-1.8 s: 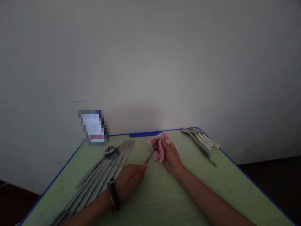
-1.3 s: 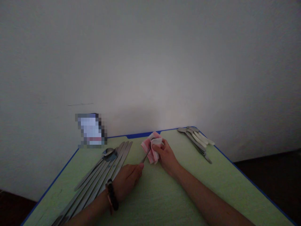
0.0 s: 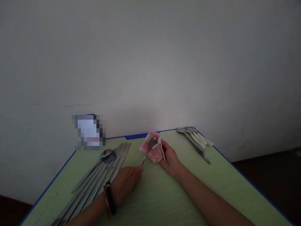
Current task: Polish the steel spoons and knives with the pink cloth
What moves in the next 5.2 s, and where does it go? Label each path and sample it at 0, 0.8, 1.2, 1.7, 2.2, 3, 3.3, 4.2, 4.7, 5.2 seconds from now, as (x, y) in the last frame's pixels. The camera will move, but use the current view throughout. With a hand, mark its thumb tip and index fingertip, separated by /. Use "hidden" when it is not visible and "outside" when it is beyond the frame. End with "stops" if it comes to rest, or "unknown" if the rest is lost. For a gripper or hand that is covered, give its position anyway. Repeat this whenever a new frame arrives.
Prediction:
left hand: (143, 165)/(136, 183) (141, 163)/(135, 181) (142, 165)/(135, 183) (142, 167)/(135, 184) (143, 166)/(136, 184) (143, 166)/(138, 181) (144, 169)/(141, 182) (145, 174)/(137, 189) stops
right hand: (157, 138)/(154, 137) (159, 138)/(154, 140) (154, 141)/(154, 139) (151, 145)/(152, 142) (154, 139)/(148, 142) (156, 139)/(151, 146) (153, 142)/(150, 150) stops

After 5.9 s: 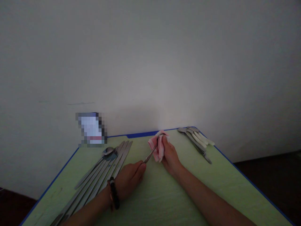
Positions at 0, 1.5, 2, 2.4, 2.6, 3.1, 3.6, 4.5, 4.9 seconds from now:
long steel spoon: (151, 154) (147, 154) (145, 155) (141, 154) (145, 157) (145, 162) (145, 170) (146, 159) (148, 159)
pink cloth: (158, 146) (156, 146) (154, 143) (152, 142) (154, 142) (153, 151) (158, 168) (155, 146) (155, 145)
left hand: (146, 164)/(142, 177) (143, 162)/(144, 166) (141, 159)/(143, 154) (139, 157)/(143, 152) (141, 160)/(145, 155) (142, 164)/(145, 161) (140, 164)/(144, 163) (144, 165)/(148, 156) (146, 170)/(153, 162)

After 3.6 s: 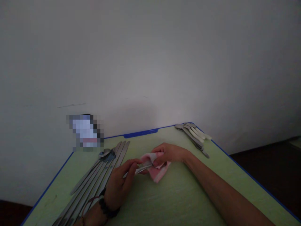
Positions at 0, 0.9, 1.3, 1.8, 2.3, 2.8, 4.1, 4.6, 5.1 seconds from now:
long steel spoon: (142, 169) (143, 158) (145, 158) (147, 158) (144, 159) (146, 158) (147, 159) (147, 155) (149, 155)
pink cloth: (155, 166) (152, 144) (151, 143) (151, 143) (147, 148) (149, 147) (150, 147) (147, 153) (151, 149)
left hand: (136, 164)/(141, 162) (141, 164)/(146, 155) (143, 169)/(150, 160) (144, 173)/(152, 172) (144, 172)/(149, 175) (144, 173)/(150, 175) (145, 176)/(151, 177) stops
right hand: (155, 164)/(151, 162) (156, 135)/(152, 138) (152, 142)/(150, 141) (154, 136)/(149, 135) (148, 146)/(148, 147) (155, 135)/(150, 142) (155, 137)/(152, 140) (147, 141)/(147, 148) (152, 137)/(151, 144)

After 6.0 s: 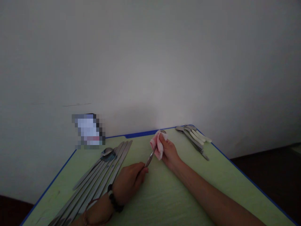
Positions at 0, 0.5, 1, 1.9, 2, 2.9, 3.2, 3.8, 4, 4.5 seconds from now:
long steel spoon: (154, 151) (152, 151) (149, 150) (147, 146) (147, 146) (155, 154) (146, 156) (143, 163) (141, 163) (149, 169)
pink cloth: (158, 145) (154, 148) (150, 152) (146, 156) (147, 156) (154, 149) (144, 154) (140, 161) (140, 161) (153, 172)
left hand: (147, 167)/(143, 178) (146, 165)/(143, 177) (145, 164)/(143, 174) (143, 159)/(142, 171) (144, 160)/(142, 172) (146, 164)/(139, 175) (138, 157)/(141, 164) (138, 158)/(139, 178) (138, 160)/(140, 175) (147, 172)/(145, 177)
right hand: (160, 134)/(157, 139) (157, 136)/(154, 144) (152, 140)/(148, 150) (142, 153)/(142, 153) (144, 150)/(143, 152) (152, 137)/(152, 145) (144, 158)/(146, 155) (142, 163)/(143, 162) (143, 164)/(145, 163) (150, 174)/(154, 173)

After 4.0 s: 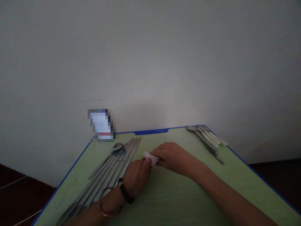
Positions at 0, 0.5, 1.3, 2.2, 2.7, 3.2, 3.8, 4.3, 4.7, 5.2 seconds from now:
long steel spoon: (152, 160) (160, 167) (165, 169) (165, 172) (166, 162) (163, 162) (159, 162) (152, 150) (161, 160) (197, 133)
pink cloth: (151, 158) (165, 171) (180, 172) (180, 176) (194, 162) (184, 164) (179, 166) (180, 161) (178, 147) (178, 147)
left hand: (149, 157)/(150, 172) (158, 170)/(156, 175) (158, 169)/(155, 175) (158, 168)/(157, 181) (153, 159)/(154, 177) unknown
right hand: (155, 161)/(156, 161) (161, 172)/(165, 172) (172, 174)/(179, 174) (171, 178)/(180, 176) (183, 160)/(188, 164) (175, 162)/(179, 162) (172, 166)/(175, 167) (174, 156)/(175, 155) (165, 160)/(161, 156) (196, 134)/(194, 137)

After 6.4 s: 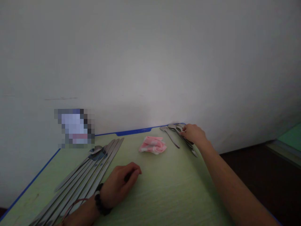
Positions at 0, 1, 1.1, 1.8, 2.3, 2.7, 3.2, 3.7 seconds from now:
pink cloth: (152, 145) (152, 145) (152, 145) (152, 145) (152, 145) (152, 145) (148, 145) (143, 146)
left hand: (139, 171)/(140, 176) (139, 171)/(140, 176) (139, 171)/(140, 176) (139, 171)/(140, 176) (140, 171)/(141, 177) (140, 171)/(141, 177) (140, 172)/(144, 168) (108, 164)/(110, 149)
right hand: (182, 132)/(184, 132) (183, 137)/(184, 135) (182, 136)/(183, 134) (181, 135)/(182, 133) (171, 135)/(173, 134) (173, 135)/(173, 135) (152, 137)/(152, 135) (143, 148)/(144, 143)

